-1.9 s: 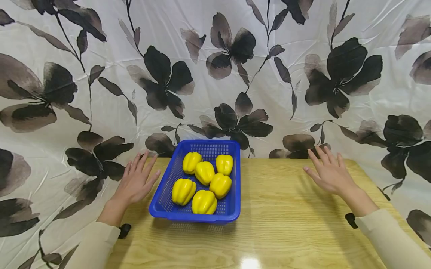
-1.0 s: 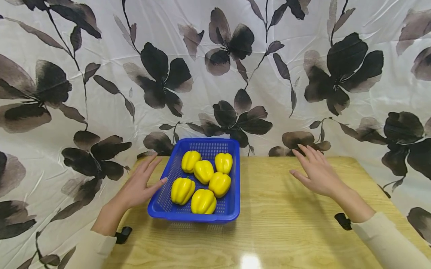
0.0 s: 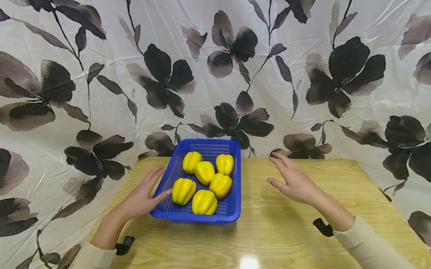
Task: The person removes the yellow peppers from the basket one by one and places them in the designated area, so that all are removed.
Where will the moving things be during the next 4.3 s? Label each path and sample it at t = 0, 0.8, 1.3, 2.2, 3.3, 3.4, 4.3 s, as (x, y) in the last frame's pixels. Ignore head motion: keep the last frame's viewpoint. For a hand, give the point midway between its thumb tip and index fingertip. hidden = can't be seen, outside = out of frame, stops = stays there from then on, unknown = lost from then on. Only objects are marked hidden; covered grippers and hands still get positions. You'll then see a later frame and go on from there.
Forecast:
left hand: (164, 178) (163, 185) (164, 187) (164, 190) stops
right hand: (261, 167) (240, 174) (226, 178) (212, 184) (201, 199) (201, 201) (191, 199)

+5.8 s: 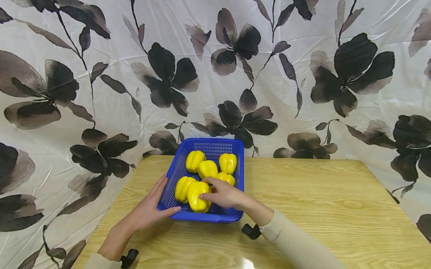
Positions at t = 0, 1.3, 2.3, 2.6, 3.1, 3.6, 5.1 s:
yellow bell pepper: (199, 197) (220, 183) (233, 177) (237, 175) (245, 172) (253, 168) (268, 161)
right hand: (194, 189) (217, 175) (229, 169) (232, 167) (241, 165) (249, 162) (264, 156)

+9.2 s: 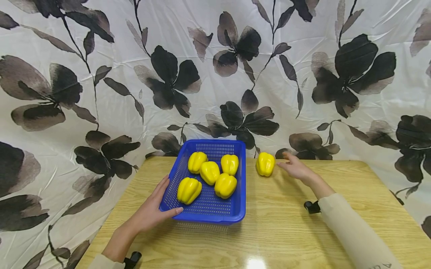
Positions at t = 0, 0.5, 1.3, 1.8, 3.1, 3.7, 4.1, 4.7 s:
right hand: (273, 157) (272, 157) (271, 161) (265, 163) (246, 173) (233, 175) (226, 175) (215, 176)

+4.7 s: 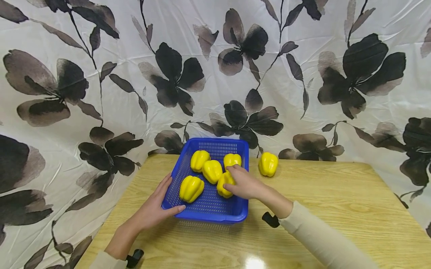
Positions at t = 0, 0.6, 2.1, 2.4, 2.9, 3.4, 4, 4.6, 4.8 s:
yellow bell pepper: (228, 185) (226, 187) (212, 196) (210, 196) (209, 196) (208, 197) (207, 192) (215, 185) (217, 184)
right hand: (219, 175) (213, 179) (207, 188) (205, 192) (202, 193) (202, 194) (203, 184) (211, 178) (213, 178)

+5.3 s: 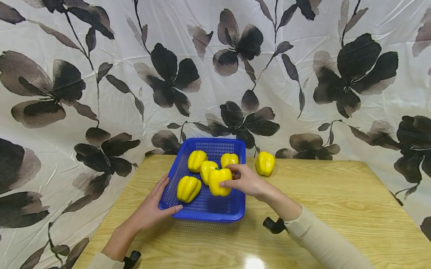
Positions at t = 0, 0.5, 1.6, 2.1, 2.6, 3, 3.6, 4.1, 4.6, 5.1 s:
yellow bell pepper: (220, 182) (229, 179) (237, 176) (243, 175) (252, 174) (260, 173) (272, 170) (280, 169) (285, 167) (289, 164)
right hand: (215, 175) (224, 173) (231, 170) (238, 168) (247, 167) (255, 167) (267, 164) (275, 163) (279, 161) (283, 160)

